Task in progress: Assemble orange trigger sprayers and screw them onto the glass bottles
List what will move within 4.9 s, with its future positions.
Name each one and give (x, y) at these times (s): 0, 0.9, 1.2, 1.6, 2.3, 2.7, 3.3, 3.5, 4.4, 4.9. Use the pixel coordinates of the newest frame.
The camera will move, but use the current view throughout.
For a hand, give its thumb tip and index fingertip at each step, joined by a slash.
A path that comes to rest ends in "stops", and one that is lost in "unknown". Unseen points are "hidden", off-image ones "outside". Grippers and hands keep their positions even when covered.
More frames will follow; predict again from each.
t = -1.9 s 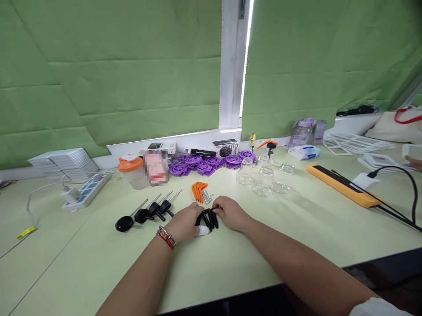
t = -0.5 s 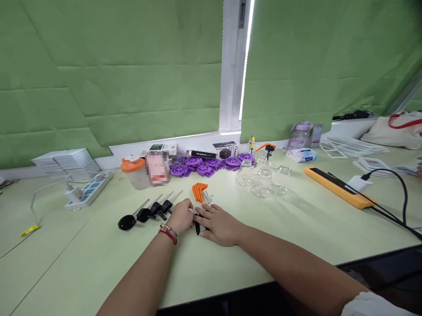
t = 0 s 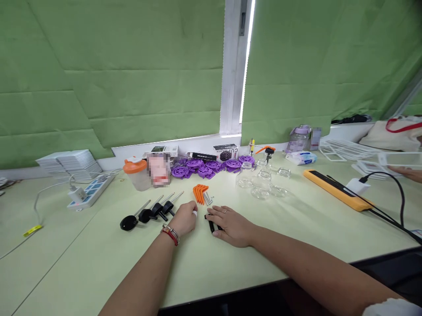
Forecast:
black sprayer head with metal nozzle: (168, 207) (168, 207) (168, 207) (169, 207) (176, 198) (177, 197) (177, 200) (178, 198) (180, 194) (180, 195)
black sprayer head with metal nozzle: (129, 223) (129, 223) hidden hidden hidden (142, 207) stops
black sprayer head with metal nozzle: (145, 216) (145, 216) hidden hidden hidden (150, 205) stops
black sprayer head with metal nozzle: (157, 210) (157, 210) (157, 210) (158, 208) (165, 201) hidden hidden hidden hidden hidden
black plastic tube handle: (216, 226) hidden hidden hidden hidden (224, 194) stops
black plastic tube handle: (210, 224) (219, 197) (221, 192) (221, 192) (221, 193) (221, 192) hidden hidden hidden hidden
left hand: (194, 214)/(199, 213) (184, 199)/(184, 197) (158, 202)/(158, 192) (161, 209)/(152, 201) (168, 199)/(161, 196) (177, 193)/(172, 194) (176, 195)/(173, 194) (176, 194)/(175, 193) (182, 190)/(180, 191) (182, 190)/(180, 191)

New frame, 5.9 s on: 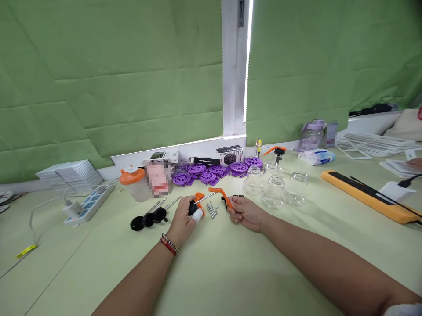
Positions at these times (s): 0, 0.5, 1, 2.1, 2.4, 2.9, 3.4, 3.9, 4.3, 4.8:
black sprayer head with metal nozzle: (193, 208) (193, 209) (194, 210) (202, 215) (203, 216) (196, 211) (191, 209) stops
orange trigger lever: (222, 193) (223, 192) (224, 193) (214, 206) (212, 209) (203, 203) stops
small metal pin: hidden hidden hidden hidden hidden hidden hidden (213, 214) (212, 220) (213, 223)
left hand: (199, 210)/(198, 198) (205, 212)/(202, 203) (206, 213)/(199, 201) (201, 206)/(207, 204) (194, 201)/(210, 204) (191, 198)/(201, 200) (185, 198)/(194, 200) stops
right hand: (228, 201)/(229, 205) (228, 199)/(230, 205) (229, 200)/(231, 205) (223, 210)/(223, 215) (221, 212)/(223, 216) (221, 207)/(218, 210) (218, 220)/(211, 219) (216, 227)/(213, 227) (219, 233)/(219, 234) (218, 241)/(219, 245)

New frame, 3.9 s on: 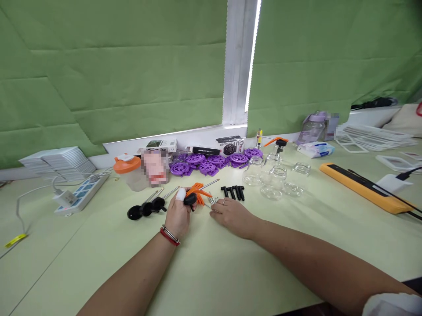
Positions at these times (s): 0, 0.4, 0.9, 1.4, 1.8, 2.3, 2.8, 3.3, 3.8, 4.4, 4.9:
black sprayer head with metal nozzle: (190, 200) (190, 201) (192, 201) (203, 208) (217, 220) (218, 221) (220, 223) (219, 224) (218, 223) (215, 216) (218, 222)
orange trigger lever: (198, 191) (199, 192) (201, 193) (210, 200) (223, 212) (221, 212) (222, 215) (222, 215) (218, 215) (211, 211) (217, 207)
small metal pin: (212, 204) (211, 210) (213, 213) (215, 213) (221, 205) (220, 204) (220, 205) (218, 205) (217, 209) hidden hidden
left hand: (185, 188)/(194, 191) (185, 188)/(194, 191) (188, 188)/(195, 191) (201, 194)/(210, 197) (217, 204)/(224, 211) (217, 205)/(225, 212) (219, 207)/(226, 214) (219, 208)/(225, 215) (218, 206)/(226, 213) (212, 201)/(218, 203) (218, 214)/(226, 202)
right hand: (216, 217)/(213, 216) (219, 222)/(218, 224) (218, 231)/(219, 234) (221, 225)/(211, 226) (228, 200)/(226, 194) (224, 199)/(222, 197) (224, 199)/(221, 198) (222, 200)/(220, 201) (220, 205)/(218, 208) (215, 221)/(208, 212) (223, 218)/(210, 216)

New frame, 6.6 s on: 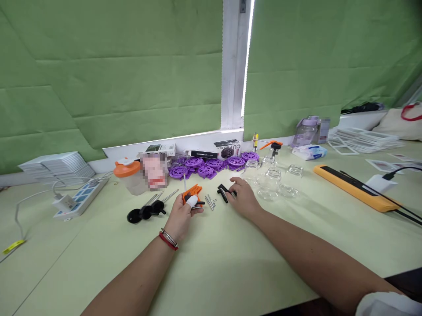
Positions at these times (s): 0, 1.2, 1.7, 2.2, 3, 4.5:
black sprayer head with metal nozzle: (194, 204) (193, 201) (193, 201) (193, 201) (193, 201) (197, 195)
orange trigger lever: (187, 196) (188, 196) (189, 199) (189, 198) (189, 199) (197, 201)
black plastic tube handle: (231, 192) (216, 204) (216, 205) (215, 207) (215, 207) (213, 218)
left hand: (197, 196)/(195, 194) (200, 198)/(199, 194) (206, 209)/(203, 192) (205, 209)/(200, 198) (204, 207)/(199, 196) (218, 225)/(198, 185)
right hand: (227, 194)/(228, 196) (220, 206)/(215, 207) (221, 207)/(214, 208) (221, 209)/(215, 211) (220, 210)/(213, 210) (213, 219)/(201, 207)

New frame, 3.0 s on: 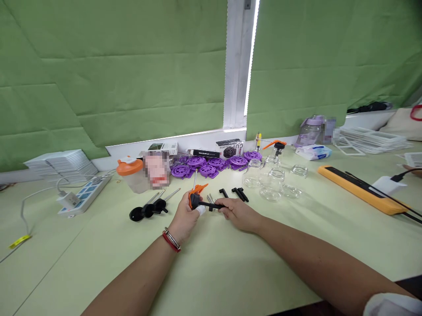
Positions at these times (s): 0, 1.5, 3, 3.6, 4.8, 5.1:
black sprayer head with metal nozzle: (195, 200) (199, 194) (203, 198) (204, 200) (207, 205) (205, 215)
orange trigger lever: (191, 197) (199, 200) hidden hidden hidden hidden
black plastic tube handle: (217, 206) (215, 218) (215, 224) (215, 223) (215, 225) (212, 227)
left hand: (206, 207)/(201, 195) (220, 224)/(201, 184) (223, 230)/(206, 186) (223, 229)/(207, 189) (221, 228)/(211, 195) (221, 236)/(210, 203)
right hand: (222, 209)/(215, 210) (215, 218)/(203, 206) (214, 217)/(211, 225) (215, 217)/(205, 211) (215, 217)/(204, 212) (226, 198)/(222, 198)

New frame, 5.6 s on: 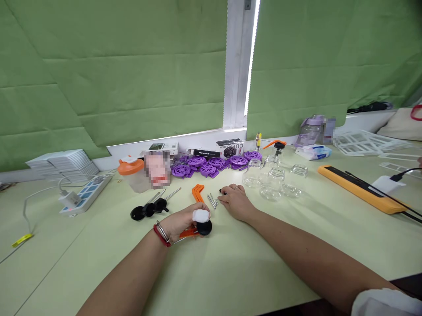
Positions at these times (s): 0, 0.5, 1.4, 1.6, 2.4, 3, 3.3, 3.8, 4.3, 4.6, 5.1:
right hand: (221, 200)/(219, 203) (224, 203)/(223, 208) (207, 209)/(204, 211) (208, 213)/(205, 214) (206, 220)/(206, 219) (204, 221)/(206, 220) (205, 224)/(206, 219) stops

